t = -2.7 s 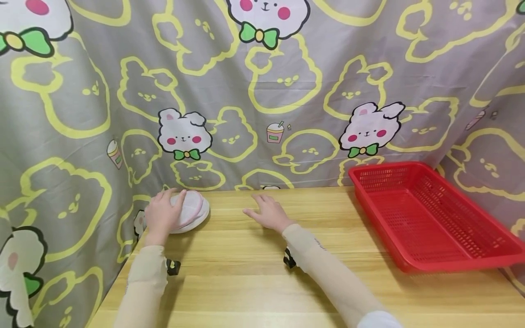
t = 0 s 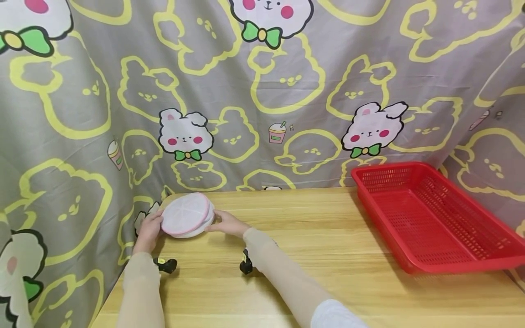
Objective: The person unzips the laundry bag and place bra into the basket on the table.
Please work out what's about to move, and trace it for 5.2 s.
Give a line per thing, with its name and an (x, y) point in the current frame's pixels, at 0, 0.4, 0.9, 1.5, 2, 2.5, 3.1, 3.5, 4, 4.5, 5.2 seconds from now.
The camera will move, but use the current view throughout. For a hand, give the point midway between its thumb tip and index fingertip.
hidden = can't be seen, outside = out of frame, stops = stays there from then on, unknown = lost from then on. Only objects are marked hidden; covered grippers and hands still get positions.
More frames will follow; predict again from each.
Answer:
round white mesh laundry bag with pink zipper: (187, 215) (193, 216) (204, 218) (223, 218) (240, 218) (255, 218) (273, 219) (281, 221) stops
left hand: (160, 215) (167, 215) (178, 215) (199, 215) (216, 213) (232, 212) (250, 213) (258, 214) (260, 214) (257, 214) (243, 207)
right hand: (206, 220) (211, 221) (226, 222) (246, 221) (262, 221) (278, 222) (297, 224) (306, 223) (309, 225) (315, 221) (312, 208)

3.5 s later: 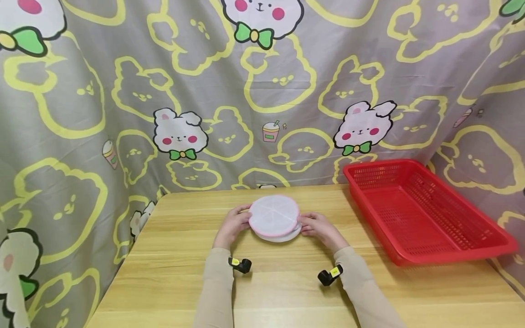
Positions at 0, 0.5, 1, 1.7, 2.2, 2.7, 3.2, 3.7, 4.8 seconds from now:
left hand: (253, 211) (254, 212) (252, 211) (237, 204) (243, 200) (250, 205) (252, 208) stops
right hand: (299, 220) (302, 221) (308, 217) (306, 205) (301, 205) (297, 211) stops

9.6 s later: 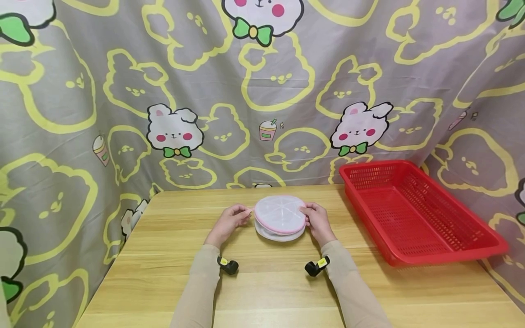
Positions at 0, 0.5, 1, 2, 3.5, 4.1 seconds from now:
left hand: (250, 214) (250, 214) (250, 215) (250, 212) (256, 202) (257, 203)

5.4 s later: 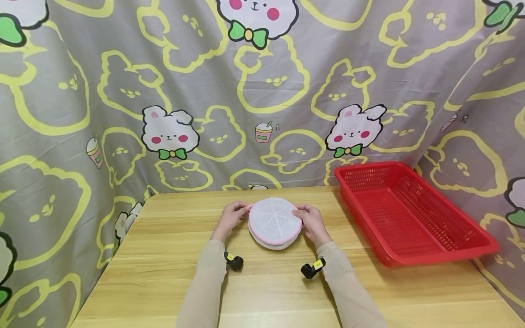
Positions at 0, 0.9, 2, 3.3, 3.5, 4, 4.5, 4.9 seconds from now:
right hand: (293, 211) (295, 210) (298, 206) stops

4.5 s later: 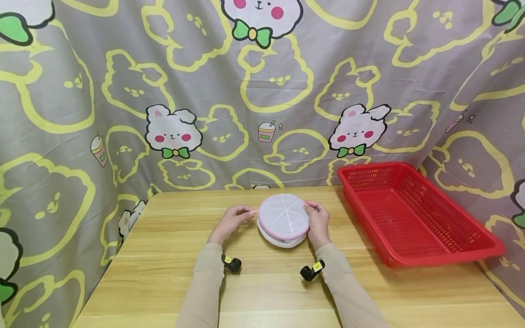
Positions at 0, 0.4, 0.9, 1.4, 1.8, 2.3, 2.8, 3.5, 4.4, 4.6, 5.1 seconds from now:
left hand: (254, 214) (252, 213) (252, 210) (253, 207) (256, 205) (258, 204) (258, 205) (255, 208) (253, 210) stops
right hand: (305, 205) (304, 205) (306, 204) (305, 204) (302, 203) (296, 206) (295, 206) (293, 208) stops

